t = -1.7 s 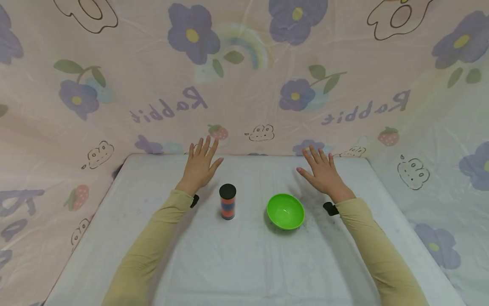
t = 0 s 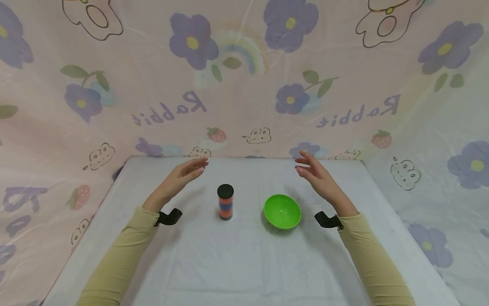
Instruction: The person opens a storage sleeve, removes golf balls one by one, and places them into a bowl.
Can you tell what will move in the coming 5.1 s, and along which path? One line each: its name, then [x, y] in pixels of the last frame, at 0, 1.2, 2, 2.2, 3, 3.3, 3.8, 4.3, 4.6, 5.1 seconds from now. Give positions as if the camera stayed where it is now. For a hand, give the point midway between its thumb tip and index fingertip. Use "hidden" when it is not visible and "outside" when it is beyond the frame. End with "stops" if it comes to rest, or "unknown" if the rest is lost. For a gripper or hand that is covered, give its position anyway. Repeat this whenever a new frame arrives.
black sleeve cap: [225, 191] [225, 191] [225, 191] [225, 191] [225, 191] [225, 191] [226, 191] [227, 190] [233, 189] [242, 190]
orange golf ball: [225, 201] [225, 201] [225, 201] [225, 201] [226, 200] [225, 200] [227, 199] [228, 197] [229, 196] [235, 195]
left hand: [206, 165] [221, 196] [224, 201] [223, 202] [227, 205] [229, 204] stops
right hand: [301, 161] [263, 177] [241, 187] [237, 188] [227, 190] [225, 192] [224, 192] [225, 193] [231, 192] [240, 192]

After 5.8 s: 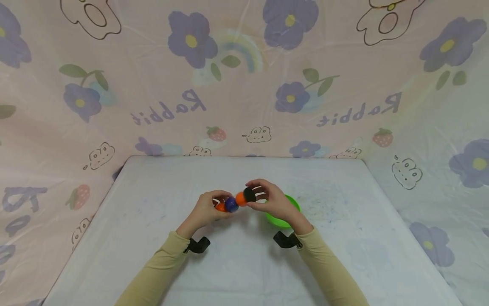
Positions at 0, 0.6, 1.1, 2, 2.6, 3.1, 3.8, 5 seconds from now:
orange golf ball: [241, 199] [244, 201] [244, 202] [246, 204] [247, 204] [246, 205] [244, 203] [233, 194]
orange golf ball: [221, 207] [221, 208] [221, 209] [222, 210] [223, 210] [222, 211] [220, 211] [211, 206]
right hand: [248, 196] [252, 199] [253, 202] [255, 204] [255, 204] [256, 204] [257, 198] [254, 195]

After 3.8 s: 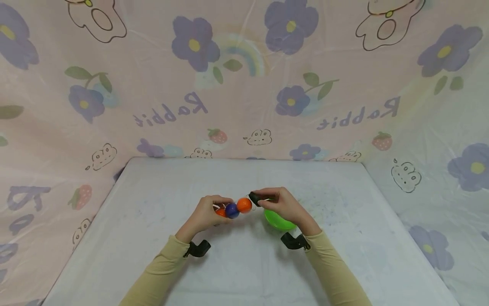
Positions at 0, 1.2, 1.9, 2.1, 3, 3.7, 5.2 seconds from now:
clear plastic storage sleeve: [233, 209] [224, 201] [221, 197] [221, 197] [224, 200] [230, 200] [247, 202]
black sleeve cap: [254, 199] [252, 200] [234, 217] [234, 219] stops
orange golf ball: [244, 205] [233, 195] [229, 190] [229, 191] [233, 194] [240, 195] [259, 200]
blue golf ball: [232, 210] [222, 203] [218, 199] [218, 199] [222, 201] [228, 201] [244, 203]
orange golf ball: [221, 212] [212, 207] [208, 203] [208, 204] [210, 205] [217, 204] [231, 203]
left hand: [235, 214] [226, 206] [222, 201] [222, 201] [225, 204] [231, 204] [247, 205]
right hand: [258, 200] [254, 196] [236, 212] [235, 215] [237, 214] [253, 203] [267, 200]

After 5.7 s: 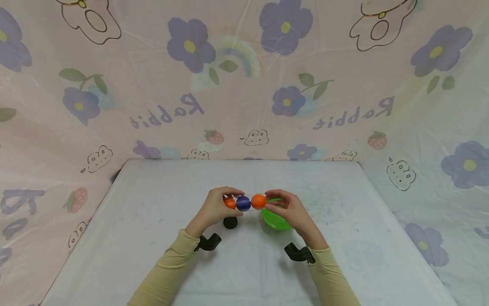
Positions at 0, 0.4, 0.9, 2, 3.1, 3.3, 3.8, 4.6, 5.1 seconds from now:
orange golf ball: [258, 201] [260, 203] [261, 203] [260, 203] [260, 201] [264, 201] [266, 201] [267, 200] [270, 196]

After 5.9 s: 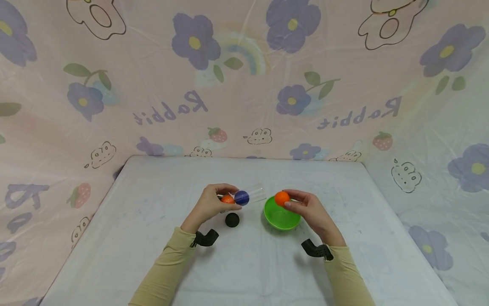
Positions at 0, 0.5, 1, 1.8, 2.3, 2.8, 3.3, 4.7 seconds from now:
orange golf ball: [282, 198] [278, 205] [273, 210] [273, 215] stops
right hand: [286, 200] [281, 206] [276, 212] [275, 215] [282, 206] [282, 201] [275, 201] [267, 203]

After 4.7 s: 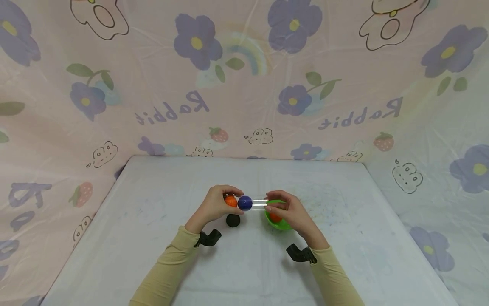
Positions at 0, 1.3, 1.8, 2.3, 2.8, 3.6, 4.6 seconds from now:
blue golf ball: [245, 203] [252, 204] [269, 204] [269, 205] [271, 204] [277, 199] [287, 205]
orange golf ball: [231, 201] [237, 202] [254, 204] [254, 204] [254, 204] [230, 203] [228, 204]
right hand: [268, 203] [269, 205] [270, 206] [270, 206] [272, 205] [279, 200] [290, 205]

